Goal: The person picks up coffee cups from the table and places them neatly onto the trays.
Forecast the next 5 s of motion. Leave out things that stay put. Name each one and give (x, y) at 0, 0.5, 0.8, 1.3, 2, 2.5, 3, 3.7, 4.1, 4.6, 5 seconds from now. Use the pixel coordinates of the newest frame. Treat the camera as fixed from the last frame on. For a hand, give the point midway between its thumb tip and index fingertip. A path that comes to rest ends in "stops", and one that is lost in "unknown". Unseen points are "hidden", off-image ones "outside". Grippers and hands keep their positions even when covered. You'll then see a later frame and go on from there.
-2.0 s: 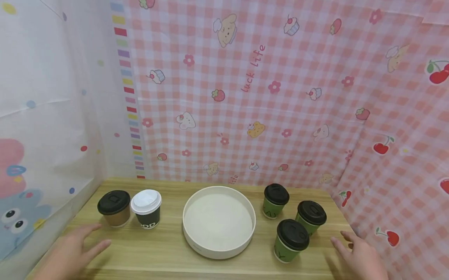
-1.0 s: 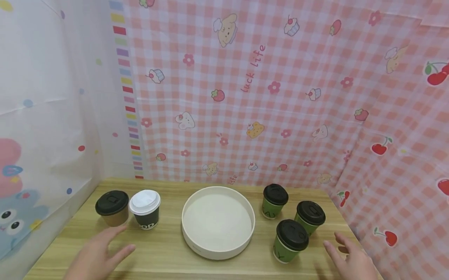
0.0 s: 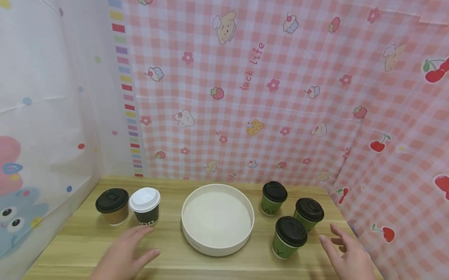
left hand: (160, 235) (174, 236) (179, 237) (185, 236) (194, 238) (194, 241) (196, 243) stops
right hand: (320, 225) (313, 223) (308, 224) (299, 223) (289, 224) (286, 224) (284, 225) (282, 227) (280, 226) stops

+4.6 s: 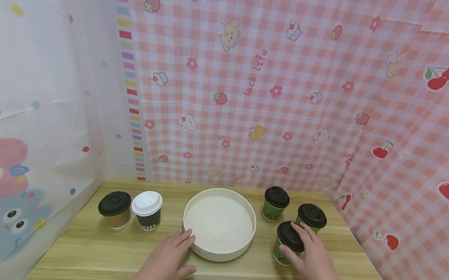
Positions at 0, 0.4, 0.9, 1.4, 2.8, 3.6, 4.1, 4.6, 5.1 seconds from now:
green coffee cup with black lid: (290, 243) (290, 243) (290, 243) (290, 242) (278, 230) (258, 219) (241, 217) (232, 223) (226, 226)
right hand: (281, 230) (281, 229) (281, 228) (282, 228) (272, 217) (254, 209) (237, 207) (227, 212) (222, 215)

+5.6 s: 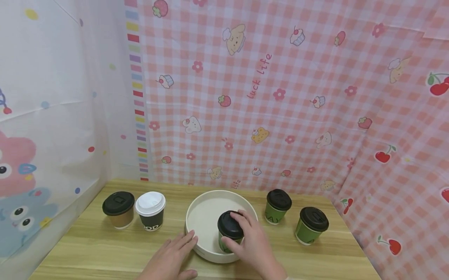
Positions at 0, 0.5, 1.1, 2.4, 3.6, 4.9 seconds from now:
green coffee cup with black lid: (231, 232) (231, 232) (246, 215) stops
left hand: (198, 251) (198, 251) (198, 251) (199, 252) (206, 259) (225, 265)
right hand: (226, 222) (226, 222) (225, 221) (243, 228) (272, 238) (311, 216)

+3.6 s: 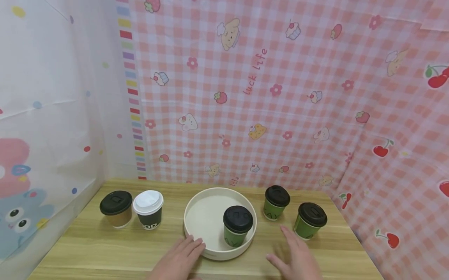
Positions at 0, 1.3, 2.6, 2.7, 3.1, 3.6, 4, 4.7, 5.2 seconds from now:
left hand: (204, 256) (224, 262) (235, 261) (235, 262) (235, 261) (236, 262) (235, 263) (220, 260) (209, 254)
right hand: (270, 235) (309, 212) (299, 206) stops

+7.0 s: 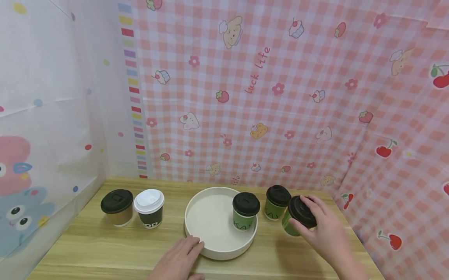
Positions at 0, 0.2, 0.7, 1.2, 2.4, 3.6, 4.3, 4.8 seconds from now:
green coffee cup with black lid: (299, 216) (295, 216) (285, 218) (277, 221) (254, 226) (232, 227) (228, 229) (227, 232)
right hand: (291, 206) (288, 207) (278, 209) (270, 212) (248, 216) (225, 218) (222, 222) (220, 223)

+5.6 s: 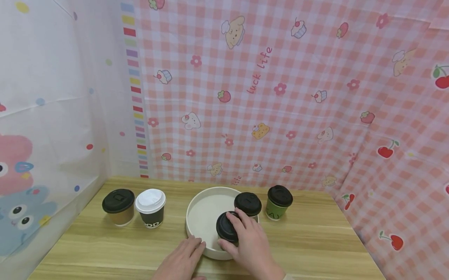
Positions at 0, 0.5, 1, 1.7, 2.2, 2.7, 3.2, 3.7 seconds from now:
right hand: (222, 223) (223, 222) (223, 223) (223, 223) (232, 224) (246, 233) (257, 240) (268, 237)

